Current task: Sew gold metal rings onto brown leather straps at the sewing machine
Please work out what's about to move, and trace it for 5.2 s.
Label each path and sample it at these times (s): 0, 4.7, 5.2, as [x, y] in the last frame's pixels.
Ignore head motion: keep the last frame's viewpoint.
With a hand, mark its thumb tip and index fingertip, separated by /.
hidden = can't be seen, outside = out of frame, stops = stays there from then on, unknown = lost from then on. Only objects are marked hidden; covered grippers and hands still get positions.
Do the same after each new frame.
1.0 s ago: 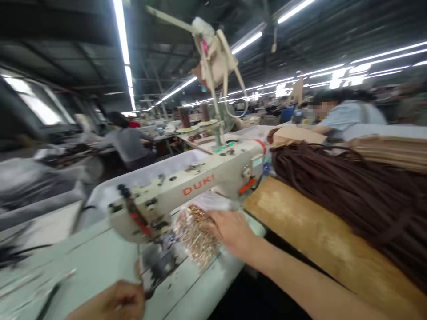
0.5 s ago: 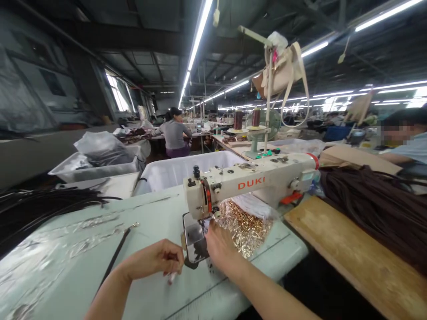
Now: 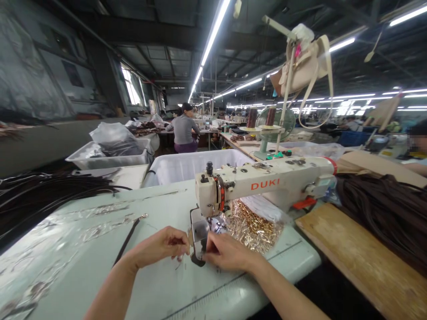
gold metal clasp ring: [190, 236] hidden [223, 275]
metal thread snips: hidden [235, 276] [239, 254]
right hand: [205, 260]/[209, 252] [229, 274]/[222, 274] [228, 266]/[223, 277]

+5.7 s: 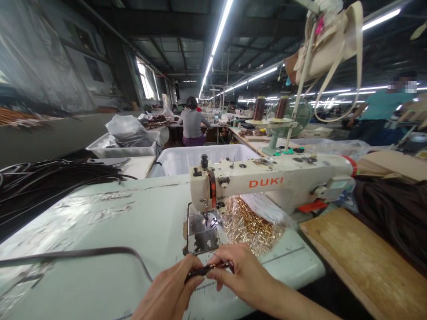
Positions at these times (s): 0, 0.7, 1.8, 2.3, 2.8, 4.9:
brown leather strap: [107, 251] [107, 274] [128, 230] [132, 225] [131, 228] [151, 202]
gold metal clasp ring: [212, 266] [218, 266] [208, 241] [213, 247] [213, 248] [210, 244]
left hand: [199, 276]/[201, 283] [204, 275]/[208, 275] [200, 234]/[202, 236] [200, 235]/[202, 237] [199, 235]/[202, 238] [203, 229]/[202, 234]
right hand: [208, 276]/[209, 279] [214, 274]/[215, 278] [216, 235]/[211, 236] [217, 227]/[213, 225] [214, 223]/[213, 217] [214, 234]/[207, 226]

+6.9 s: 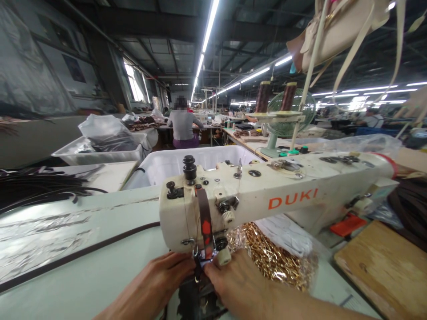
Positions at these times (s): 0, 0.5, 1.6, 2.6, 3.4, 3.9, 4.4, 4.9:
brown leather strap: [97, 246] [95, 247] [84, 250] [100, 243] [33, 259] [20, 256] outside [100, 316]
gold metal clasp ring: [197, 276] [198, 275] [198, 287] [203, 271] [204, 268] [204, 266] [215, 256] [211, 258]
left hand: [190, 269]/[203, 267] [192, 270]/[204, 264] [188, 272]/[201, 271] [188, 265]/[199, 261] [181, 258]/[191, 257] [179, 267]/[182, 267] [189, 257]/[192, 259] [135, 213]/[142, 219]
right hand: [219, 286]/[211, 277] [219, 282]/[209, 276] [221, 282]/[212, 279] [219, 259]/[214, 257] [215, 284]/[203, 282] [225, 276]/[205, 265] [227, 255]/[217, 251] [219, 258]/[218, 252]

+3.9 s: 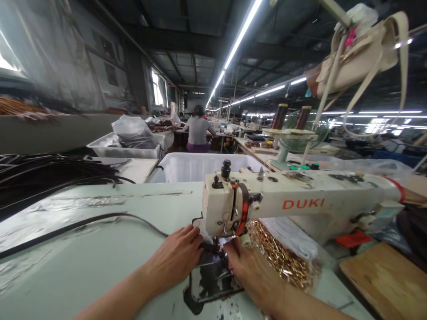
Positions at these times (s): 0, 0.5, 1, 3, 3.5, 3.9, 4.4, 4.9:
brown leather strap: [103, 216] [127, 279] [149, 270] [72, 301] [77, 298] [77, 297] [101, 291] [116, 282]
gold metal clasp ring: [222, 252] [230, 247] [227, 247] hidden hidden hidden [227, 249] [227, 248]
left hand: [203, 249]/[204, 249] [209, 243]/[211, 246] [171, 201]/[173, 207] [197, 246]/[199, 253] [203, 244]/[204, 247] [201, 240]/[203, 239] [183, 250]/[195, 236] unknown
right hand: [238, 264]/[222, 252] [241, 248]/[232, 243] [235, 247]/[233, 243] [223, 257]/[218, 250] [222, 255]/[217, 249] [222, 257]/[216, 252] outside/[255, 309] [270, 291]/[260, 290]

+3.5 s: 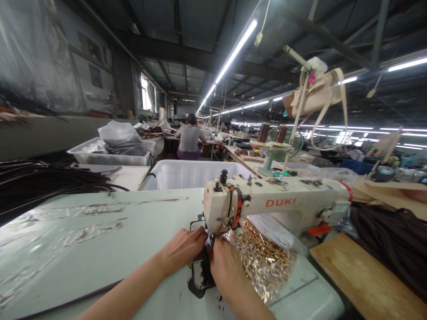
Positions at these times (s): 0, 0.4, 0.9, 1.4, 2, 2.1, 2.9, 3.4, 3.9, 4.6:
brown leather strap: [93, 293] [94, 291] [115, 285] [130, 276] [146, 265] [148, 265] [163, 252] [162, 253] [159, 259] [227, 281]
left hand: [202, 242]/[203, 245] [200, 238]/[202, 238] [185, 248]/[195, 236] unknown
right hand: [219, 249]/[214, 245] [219, 251]/[214, 247] [243, 290]/[247, 282] [258, 271]/[250, 271] [225, 244]/[226, 241] [225, 242]/[226, 241] [227, 243]/[226, 245] [226, 242]/[225, 243] [223, 247]/[224, 241] [225, 247]/[226, 240]

